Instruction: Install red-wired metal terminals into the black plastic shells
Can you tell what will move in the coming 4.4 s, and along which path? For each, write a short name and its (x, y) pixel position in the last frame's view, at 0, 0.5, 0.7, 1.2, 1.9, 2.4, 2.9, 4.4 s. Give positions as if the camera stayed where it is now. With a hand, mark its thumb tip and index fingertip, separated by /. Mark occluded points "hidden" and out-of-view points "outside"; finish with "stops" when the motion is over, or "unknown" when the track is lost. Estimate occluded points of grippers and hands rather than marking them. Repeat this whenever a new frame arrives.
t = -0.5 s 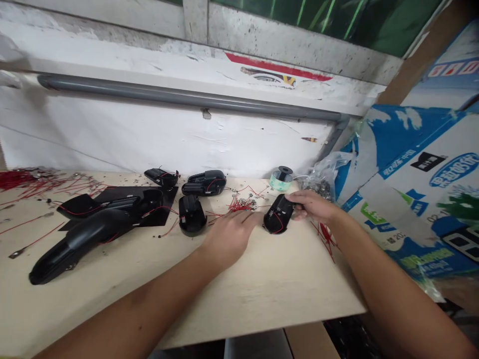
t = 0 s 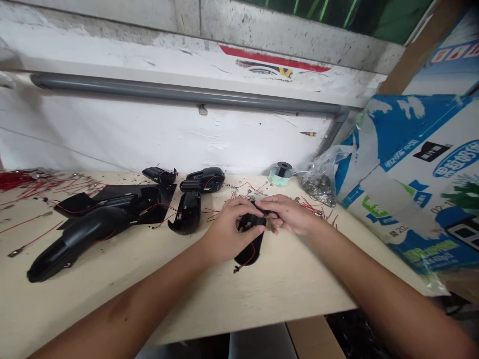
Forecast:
black plastic shell with red wire: (250, 237) (246, 251) (247, 252) (247, 244) (243, 245) (242, 245) (242, 247) (251, 233)
small green hand tool: hidden hidden hidden (265, 200) (257, 209) (258, 213) (256, 214) (270, 218)
left hand: (262, 225)/(265, 216) (261, 231)/(252, 227) (258, 225)/(252, 227) (253, 219)/(251, 224) (252, 220)/(250, 227) (251, 221)/(251, 225) (251, 224)/(251, 227) (240, 212)/(253, 206)
right hand: (257, 203)/(261, 213) (245, 211)/(251, 222) (245, 211)/(249, 223) (258, 202)/(258, 199) (250, 212)/(255, 218) (252, 211)/(253, 216) (248, 215)/(254, 223) (255, 207)/(257, 209)

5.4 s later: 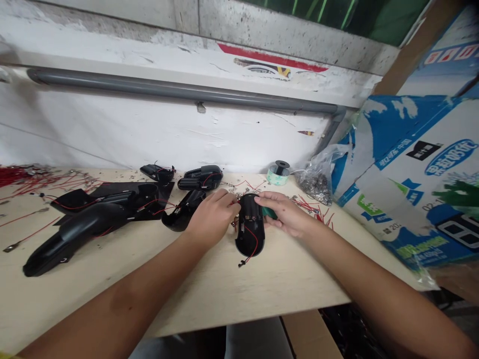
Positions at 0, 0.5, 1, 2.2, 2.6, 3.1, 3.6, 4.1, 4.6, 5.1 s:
black plastic shell with red wire: (250, 225) (249, 216) (251, 217) (252, 224) (249, 222) (249, 221) (251, 214) (244, 206) (242, 206) (247, 211)
small green hand tool: (269, 212) (269, 209) (270, 208) (267, 214) (266, 214) (267, 213) (267, 204) (263, 201) (259, 195) (254, 210)
left hand: (234, 209)/(238, 211) (236, 208)/(241, 210) (245, 210)/(249, 214) (245, 213)/(250, 217) (245, 215)/(248, 219) (244, 215)/(249, 217) (249, 207)/(253, 203) (242, 200)/(244, 197) (238, 199)/(243, 196) (245, 204)/(249, 200)
right hand: (255, 199)/(258, 203) (258, 193)/(263, 196) (257, 192)/(258, 195) (251, 198)/(252, 201) (251, 197)/(256, 203) (252, 195)/(256, 201) (258, 192)/(259, 195) (259, 191)/(262, 187) (257, 195)/(258, 191) (249, 205)/(249, 200)

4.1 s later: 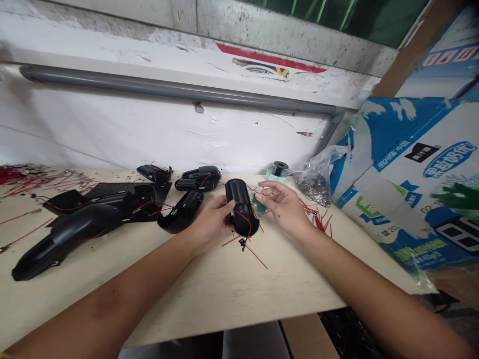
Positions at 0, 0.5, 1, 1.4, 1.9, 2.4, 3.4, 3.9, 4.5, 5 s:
small green hand tool: (261, 202) (257, 196) (252, 211) (251, 213) (252, 213) (251, 213) (270, 193) (275, 204) (266, 207) (277, 206)
left hand: (239, 201)/(242, 199) (236, 201)/(240, 197) (242, 205)/(247, 201) (246, 207)/(249, 203) (245, 206)/(247, 204) (245, 206)/(246, 203) (237, 202)/(239, 197) (231, 198)/(238, 195) (244, 208)/(250, 196) (230, 202)/(226, 180)
right hand: (256, 193)/(259, 188) (255, 197)/(256, 193) (246, 207)/(246, 202) (244, 209)/(246, 206) (245, 209)/(248, 205) (246, 207)/(248, 203) (268, 187)/(271, 187) (262, 205)/(261, 209) (251, 211)/(253, 215) (266, 211)/(262, 212)

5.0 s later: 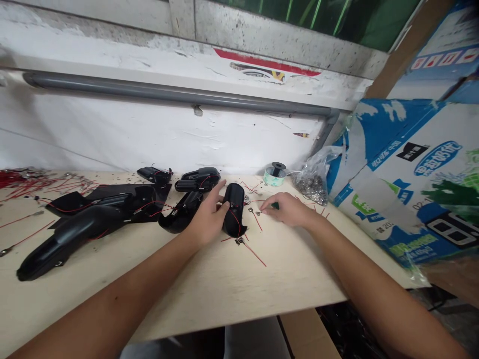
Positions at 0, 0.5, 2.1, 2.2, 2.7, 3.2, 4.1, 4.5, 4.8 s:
black plastic shell with red wire: (234, 209) (239, 217) (240, 221) stops
small green hand tool: (275, 205) (271, 204) hidden (260, 197) (250, 200) stops
left hand: (229, 202)/(225, 181) (229, 209)/(232, 198) (239, 204)/(245, 207) (240, 206)/(244, 208) (241, 209)/(244, 215) (241, 211)/(245, 217) (244, 203)/(243, 207) (245, 206)/(243, 211) (247, 209)/(246, 210)

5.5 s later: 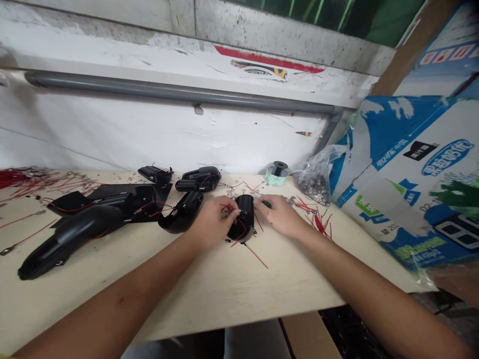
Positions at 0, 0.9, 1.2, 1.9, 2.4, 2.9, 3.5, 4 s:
black plastic shell with red wire: (242, 219) (241, 219) (241, 219) (239, 210) (237, 210) (239, 216) stops
small green hand tool: (266, 204) (260, 206) (261, 205) (264, 206) (256, 209) (251, 217) (252, 220) (253, 222)
left hand: (238, 210)/(238, 214) (240, 210)/(244, 216) (241, 211)/(243, 209) (245, 203)/(244, 199) (238, 202)/(237, 194) (245, 207)/(243, 197) (245, 209)/(243, 199) (247, 211)/(245, 201)
right hand: (254, 200)/(257, 210) (242, 204)/(252, 217) (244, 203)/(255, 216) (255, 196)/(260, 200) (249, 200)/(249, 196) (244, 207)/(248, 209) (242, 207)/(248, 211) (240, 209)/(248, 213)

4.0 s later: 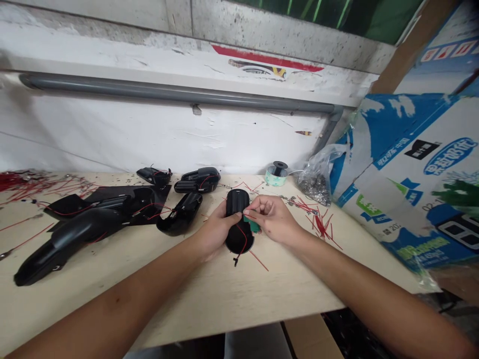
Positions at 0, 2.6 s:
black plastic shell: (180, 214) (199, 219)
left hand: (247, 213)/(244, 202) (217, 216)/(209, 204)

